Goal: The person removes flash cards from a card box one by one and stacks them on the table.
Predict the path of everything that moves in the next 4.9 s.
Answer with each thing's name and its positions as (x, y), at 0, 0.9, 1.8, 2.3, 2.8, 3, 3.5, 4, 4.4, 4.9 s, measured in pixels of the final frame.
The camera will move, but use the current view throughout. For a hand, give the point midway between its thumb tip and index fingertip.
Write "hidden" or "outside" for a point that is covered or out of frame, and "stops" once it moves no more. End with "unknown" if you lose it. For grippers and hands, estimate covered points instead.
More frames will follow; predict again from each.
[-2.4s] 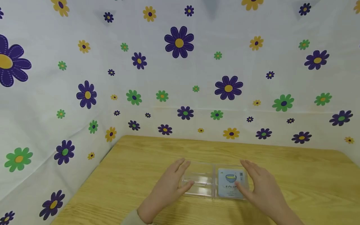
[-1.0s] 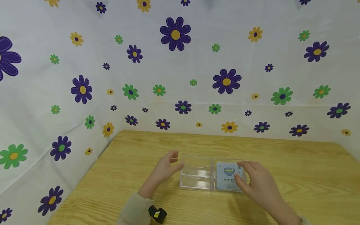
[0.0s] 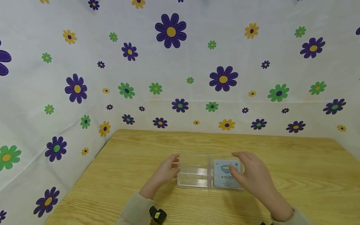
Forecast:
blue soup flash card: (227, 173) (227, 173) (227, 173) (228, 173) (228, 173) (228, 173) (229, 172) (229, 172) (230, 170) (231, 165)
right hand: (222, 157) (220, 157) (223, 161) (223, 161) (224, 160) (224, 160) (226, 158) (228, 157) (229, 155) (232, 152)

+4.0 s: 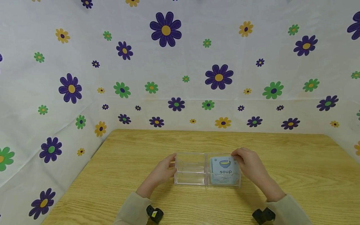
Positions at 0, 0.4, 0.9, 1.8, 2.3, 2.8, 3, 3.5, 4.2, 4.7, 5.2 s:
blue soup flash card: (226, 169) (226, 168) (227, 162) (242, 159) (251, 159) (257, 160) (257, 162) (258, 169) (258, 175) stops
right hand: (224, 154) (225, 153) (228, 149) (243, 147) (252, 146) (257, 147) (257, 149) (256, 156) (257, 163) (257, 165) (258, 167)

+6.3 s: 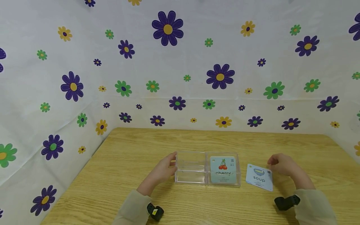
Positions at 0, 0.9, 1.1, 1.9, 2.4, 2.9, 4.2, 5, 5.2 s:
right hand: (259, 163) (245, 157) (241, 156) (231, 156) (226, 157) (225, 158) (224, 158) (226, 155) (227, 154)

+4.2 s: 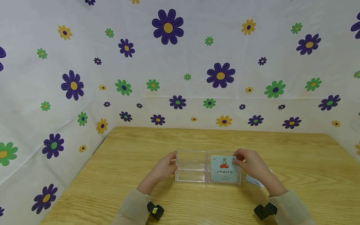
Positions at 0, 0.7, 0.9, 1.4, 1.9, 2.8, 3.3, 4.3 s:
green cherry flash card: (224, 169) (226, 168) (226, 167) (226, 164) (226, 162) (227, 160) (227, 157) (232, 157)
right hand: (224, 157) (227, 154) (227, 153) (228, 151) (229, 150) (230, 147) (231, 146) (236, 144)

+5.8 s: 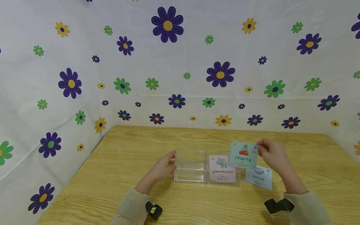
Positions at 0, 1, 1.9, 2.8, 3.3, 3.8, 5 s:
green cherry flash card: (243, 156) (247, 157) (254, 159) (258, 162) (260, 166) (260, 169) (260, 173)
right hand: (246, 144) (250, 145) (255, 147) (260, 151) (262, 156) (262, 159) (261, 163)

